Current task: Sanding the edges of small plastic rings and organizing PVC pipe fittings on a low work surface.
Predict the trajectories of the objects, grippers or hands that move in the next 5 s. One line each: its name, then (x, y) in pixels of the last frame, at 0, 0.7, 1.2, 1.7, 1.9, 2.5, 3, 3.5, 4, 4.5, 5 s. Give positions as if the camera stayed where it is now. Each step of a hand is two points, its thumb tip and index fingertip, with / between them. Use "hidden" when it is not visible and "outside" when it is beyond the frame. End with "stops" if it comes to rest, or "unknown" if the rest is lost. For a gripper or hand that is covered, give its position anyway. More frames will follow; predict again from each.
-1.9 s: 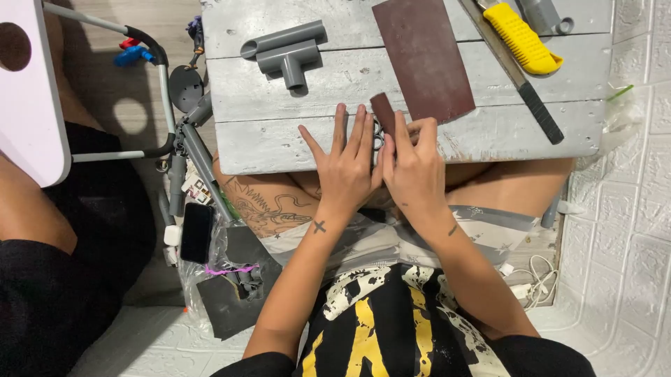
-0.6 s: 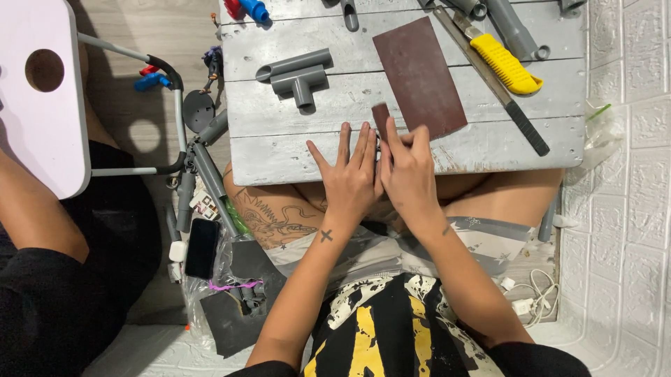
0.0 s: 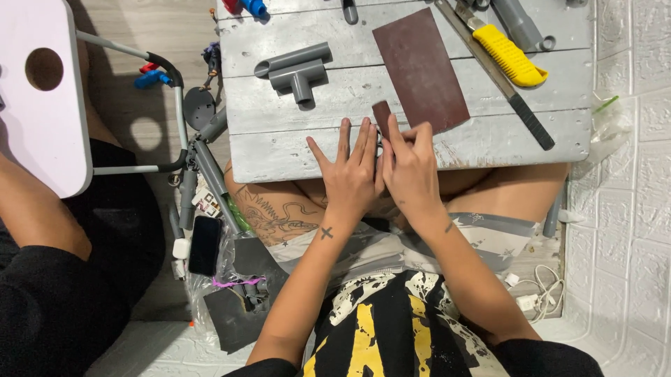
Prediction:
short pipe wrapped in brown sandpaper: (385, 124) (415, 151) (408, 154) (401, 156) (415, 163) (424, 165) (413, 163) (413, 165) (421, 152) (394, 142) (391, 142)
right hand: (386, 139)/(390, 114) (418, 165)/(411, 142) (414, 167)/(395, 142) (408, 161)/(382, 137) (422, 164)/(401, 142) (419, 170)/(409, 144) (407, 169)/(400, 145) (409, 171)/(401, 147) (418, 166)/(426, 131) (392, 156)/(395, 123) (392, 158)/(397, 121)

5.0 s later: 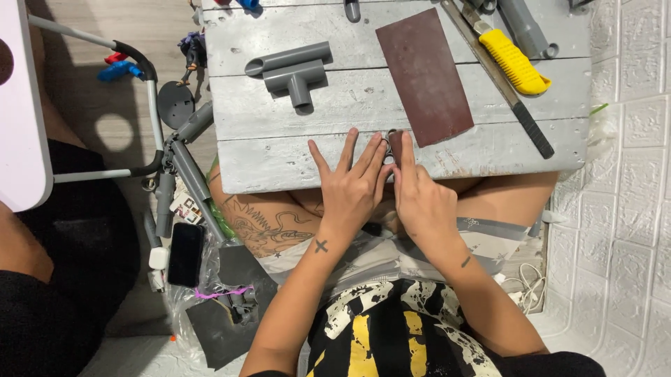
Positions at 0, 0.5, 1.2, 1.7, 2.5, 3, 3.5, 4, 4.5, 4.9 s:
cluster of small gray plastic rings: (386, 152) (391, 148) (378, 26) outside outside outside outside outside outside outside
short pipe wrapped in brown sandpaper: (398, 152) (415, 168) outside outside outside outside outside outside outside outside
left hand: (389, 160)/(386, 139) (380, 161)/(386, 142) (390, 50)/(382, 9) outside outside outside outside outside outside outside
right hand: (399, 168)/(405, 131) (415, 184)/(421, 141) (439, 15)/outside outside outside outside outside outside outside outside

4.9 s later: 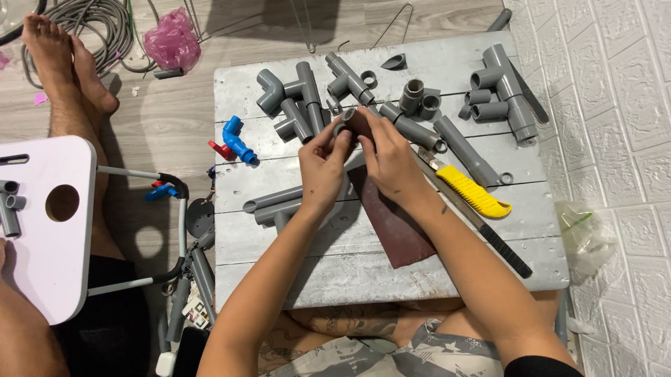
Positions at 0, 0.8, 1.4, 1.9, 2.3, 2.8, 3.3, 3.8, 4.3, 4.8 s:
cluster of small gray plastic rings: (343, 129) (327, 116) (344, 128) (343, 126) (345, 130) (349, 241) stops
short pipe wrapped in brown sandpaper: (361, 124) (366, 123) (368, 129) (372, 125) (406, 105) (407, 252) (381, 275) (391, 266) (403, 248) (399, 245)
left hand: (347, 135)/(340, 117) (322, 123)/(317, 103) (339, 132)/(338, 117) (338, 130)/(337, 114) (335, 132)/(330, 107) (344, 239)/(335, 218) (379, 277)/(371, 244) (390, 275)/(363, 228) (383, 250)/(381, 228) (397, 255)/(396, 237)
right hand: (361, 133)/(356, 104) (359, 133)/(361, 104) (371, 133)/(347, 112) (368, 130)/(350, 109) (413, 113)/(399, 89) (407, 273)/(405, 249) (394, 289)/(396, 266) (405, 272)/(401, 265) (405, 261)/(408, 254) (414, 255)/(409, 228)

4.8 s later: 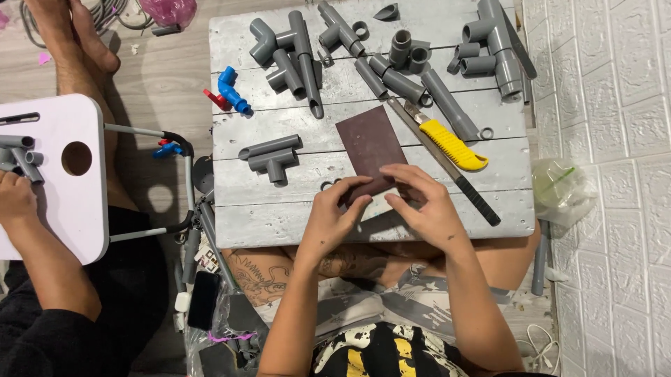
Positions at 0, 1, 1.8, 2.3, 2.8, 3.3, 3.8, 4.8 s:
short pipe wrapped in brown sandpaper: (371, 188) (379, 180) (373, 190) (375, 198) (380, 195) (378, 199) (388, 206) (338, 181)
left hand: (368, 197)/(369, 181) (369, 182)/(357, 166) (378, 187)/(378, 174) (379, 197)/(386, 194) (377, 194)/(381, 164) (386, 196)/(383, 165) (362, 216)/(354, 172) (341, 204)/(332, 187)
right hand: (385, 197)/(381, 172) (387, 183)/(395, 164) (377, 200)/(387, 187) (384, 209)/(380, 190) (383, 201)/(385, 185) (383, 211)/(388, 192) (390, 219)/(389, 205) (340, 191)/(336, 166)

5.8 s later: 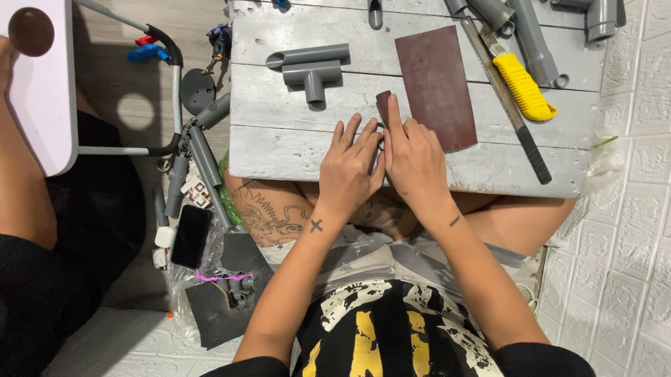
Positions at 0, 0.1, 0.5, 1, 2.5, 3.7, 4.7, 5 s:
short pipe wrapped in brown sandpaper: (388, 112) (391, 124) (388, 113) (388, 117) (399, 134) (394, 117) stops
right hand: (387, 128)/(389, 94) (391, 141)/(393, 106) (387, 128)/(388, 94) (388, 132)/(390, 98) (403, 147)/(403, 122) (393, 133)/(400, 103) stops

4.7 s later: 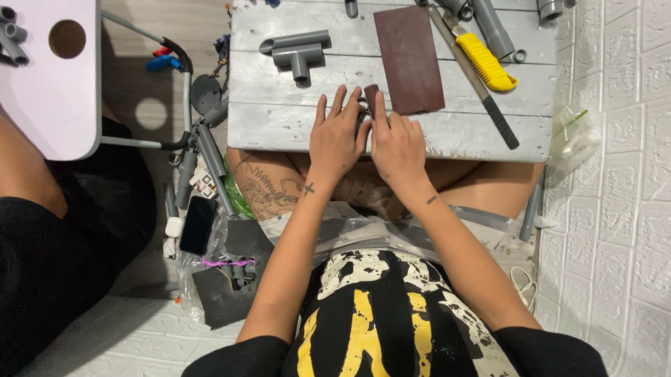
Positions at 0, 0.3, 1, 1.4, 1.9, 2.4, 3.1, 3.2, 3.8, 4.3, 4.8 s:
short pipe wrapped in brown sandpaper: (374, 104) (373, 100) (372, 91) (372, 89) (393, 81) (377, 106) (371, 92) (375, 109) (372, 102) (370, 98) (367, 92)
left hand: (371, 120)/(360, 108) (370, 120)/(361, 109) (366, 122)/(361, 99) (367, 122)/(361, 97) (369, 120)/(357, 90) (367, 122)/(359, 98) (364, 123)/(360, 110) (366, 120)/(357, 96) (365, 120)/(357, 94) (362, 122)/(356, 99) (361, 121)/(355, 107)
right hand: (375, 119)/(378, 90) (374, 117)/(376, 87) (378, 116)/(379, 78) (378, 117)/(379, 76) (392, 102)/(401, 70) (376, 125)/(381, 96) (376, 118)/(376, 82) (374, 130)/(379, 99) (374, 123)/(377, 93) (374, 125)/(376, 88) (372, 119)/(372, 82)

